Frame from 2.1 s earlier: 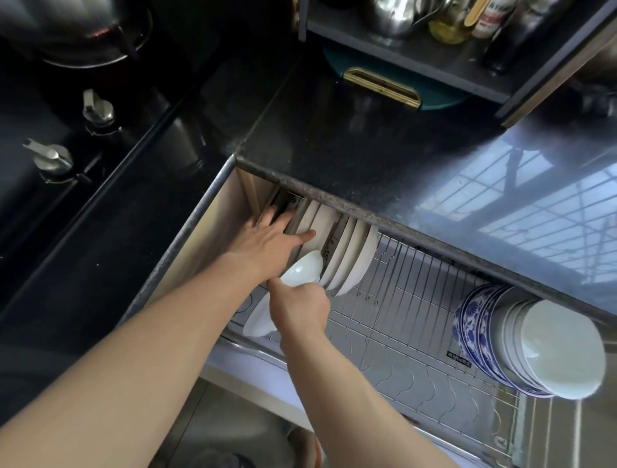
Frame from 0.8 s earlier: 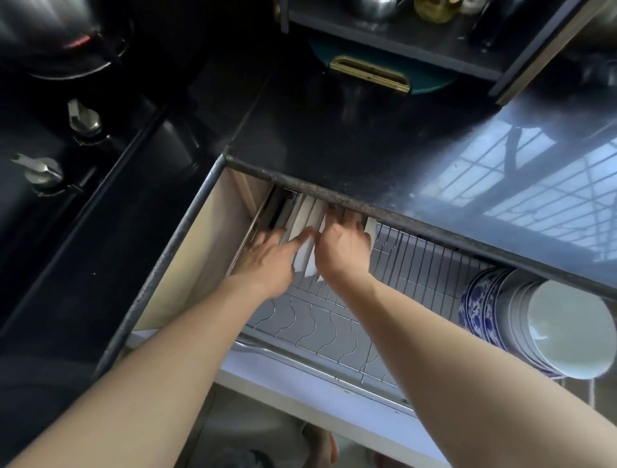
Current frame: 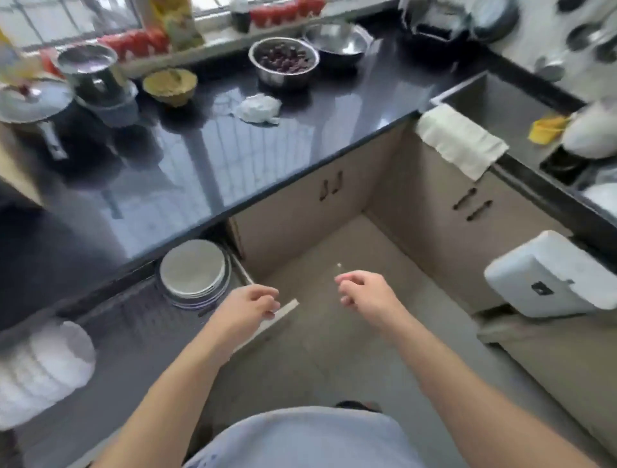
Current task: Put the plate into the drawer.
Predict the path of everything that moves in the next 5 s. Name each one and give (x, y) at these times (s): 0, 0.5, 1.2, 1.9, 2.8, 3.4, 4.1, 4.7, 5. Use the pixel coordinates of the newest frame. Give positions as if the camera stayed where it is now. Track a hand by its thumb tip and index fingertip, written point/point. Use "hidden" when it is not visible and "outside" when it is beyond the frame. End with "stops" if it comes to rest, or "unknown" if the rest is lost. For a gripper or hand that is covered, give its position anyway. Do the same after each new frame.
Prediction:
plate with orange animal pattern: hidden outside outside outside outside outside outside (545, 323) (446, 382)
plate with orange animal pattern: hidden outside outside outside outside outside outside (488, 254) (385, 323)
left hand: (272, 307)/(280, 301) (549, 247)/(561, 251) outside outside outside outside outside (526, 297)/(528, 303) (412, 385)/(398, 387)
right hand: (347, 290)/(336, 288) outside outside outside outside outside outside (574, 270)/(576, 277) (476, 334)/(475, 339)

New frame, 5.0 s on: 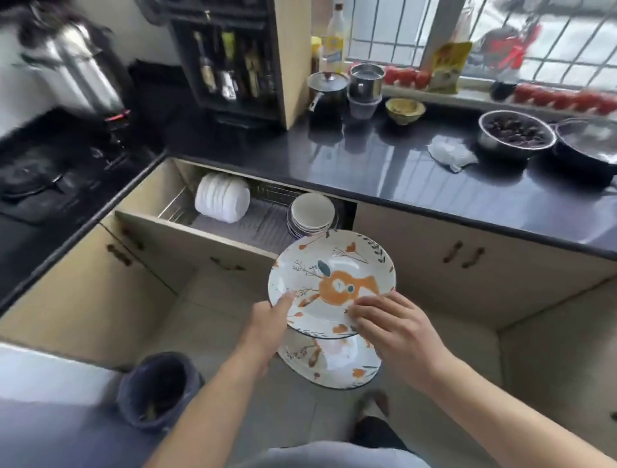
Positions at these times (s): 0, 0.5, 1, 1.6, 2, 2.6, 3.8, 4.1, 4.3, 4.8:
plate with orange animal pattern: (328, 355) (227, 228) (177, 175) (148, 179) (160, 179) (163, 183) (160, 187) (186, 178) (205, 175) (220, 169)
plate with orange animal pattern: (332, 283) (233, 213) (213, 182) (244, 205) (237, 203) (236, 198) (230, 195) (225, 190) stops
left hand: (292, 287)/(295, 310) (193, 212)/(203, 226) (162, 158)/(180, 180) (133, 188)/(141, 192) (146, 191)/(151, 192) (149, 195)/(153, 197) (145, 200)/(149, 201) (178, 206)/(184, 207) (207, 213)/(213, 216) (172, 214)/(172, 222)
right hand: (360, 311)/(360, 322) (276, 185)/(275, 169) (238, 155)/(231, 171) (254, 198)/(246, 205) (237, 201)/(241, 209) (230, 188)/(242, 196) (229, 183)/(239, 195) (235, 199)/(220, 211) (250, 195)/(232, 198) (244, 199)/(247, 204)

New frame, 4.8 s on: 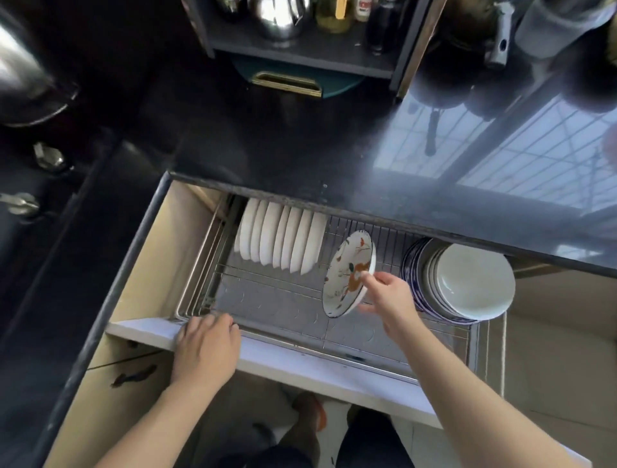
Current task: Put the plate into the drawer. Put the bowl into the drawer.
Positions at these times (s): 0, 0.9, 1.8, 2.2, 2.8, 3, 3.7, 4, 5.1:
plate with orange animal pattern: (348, 273) (307, 246) (481, 418) hidden hidden hidden hidden hidden hidden
left hand: (229, 323)/(228, 329) (226, 324)/(229, 333) outside unknown
right hand: (359, 275)/(359, 278) (307, 229)/(317, 238) outside unknown

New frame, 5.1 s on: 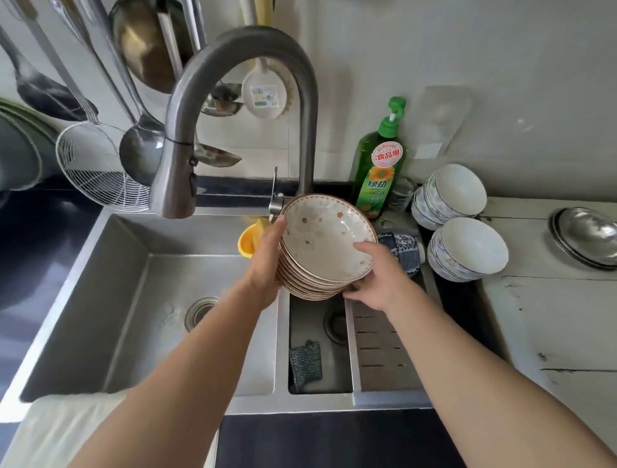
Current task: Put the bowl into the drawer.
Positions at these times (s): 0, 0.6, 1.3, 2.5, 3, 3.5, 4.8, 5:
dotted bowl with orange rim: (327, 238) (323, 238) (317, 236) (305, 241) (296, 240) (322, 239) (337, 228) (345, 208)
stack of dotted bowls: (313, 278) (310, 279) (310, 279) (299, 286) (291, 286) (314, 283) (320, 280) (320, 280)
left hand: (284, 217)/(303, 225) (279, 219)/(301, 229) (265, 225)/(292, 225) (252, 231)/(278, 228) (244, 230)/(271, 228) (275, 229)/(300, 227) (265, 231)/(281, 236) (259, 229)/(268, 230)
right hand: (349, 247)/(346, 249) (349, 246)/(344, 243) (343, 241)/(341, 240) (333, 248)/(330, 244) (325, 248)/(328, 243) (353, 253)/(348, 247) (376, 238)/(369, 231) (383, 226)/(374, 219)

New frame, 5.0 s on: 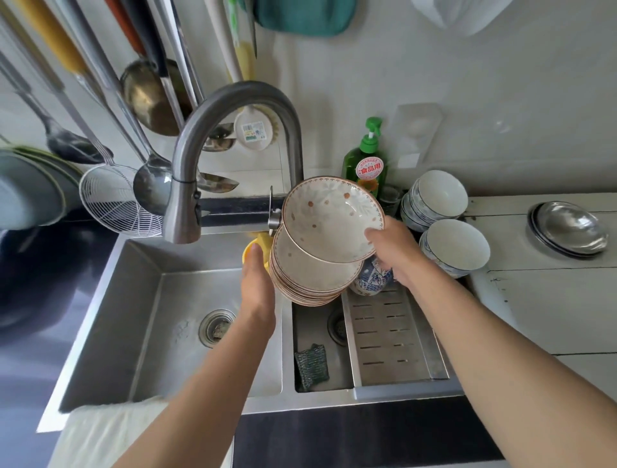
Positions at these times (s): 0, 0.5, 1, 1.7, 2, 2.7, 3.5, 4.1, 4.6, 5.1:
dotted bowl with orange rim: (333, 219) (250, 323) (215, 349) (208, 397) outside hidden hidden hidden hidden hidden
dotted bowl with orange rim: (310, 267) (310, 267) (310, 257) (380, 260) outside hidden hidden hidden hidden hidden
left hand: (257, 245)/(265, 245) (222, 330)/(245, 315) (200, 383)/(201, 355) (189, 442)/(188, 404) outside unknown
right hand: (369, 233)/(361, 227) (300, 313)/(295, 320) (348, 262)/(357, 274) (408, 266)/(401, 255) (429, 404)/(407, 369) unknown

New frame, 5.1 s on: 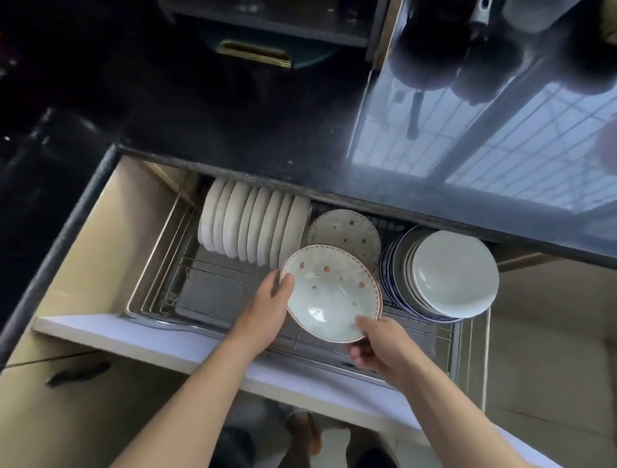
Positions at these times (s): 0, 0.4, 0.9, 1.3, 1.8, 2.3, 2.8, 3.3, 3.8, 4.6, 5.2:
dotted bowl with orange rim: (331, 292) (341, 260) (340, 246) stops
stack of white and blue bowls: (443, 274) (443, 274) (443, 274) (443, 274) (443, 274) (443, 274) (443, 274) (444, 258) stops
left hand: (291, 270)/(292, 270) (243, 304)/(244, 297) (237, 308)/(243, 297) (241, 309)/(245, 302) (240, 311)/(244, 304) (243, 313)/(248, 313) (240, 317)/(244, 327) (241, 321)/(242, 335) (242, 320)/(243, 336) (243, 318)/(248, 330) outside
right hand: (358, 323)/(348, 334) (340, 293)/(333, 296) (343, 275)/(335, 284) (355, 271)/(355, 289) (361, 271)/(351, 290) (357, 284)/(355, 285) (378, 309)/(382, 294) (399, 300)/(404, 281) (371, 306)/(367, 299) (366, 312)/(359, 312) outside

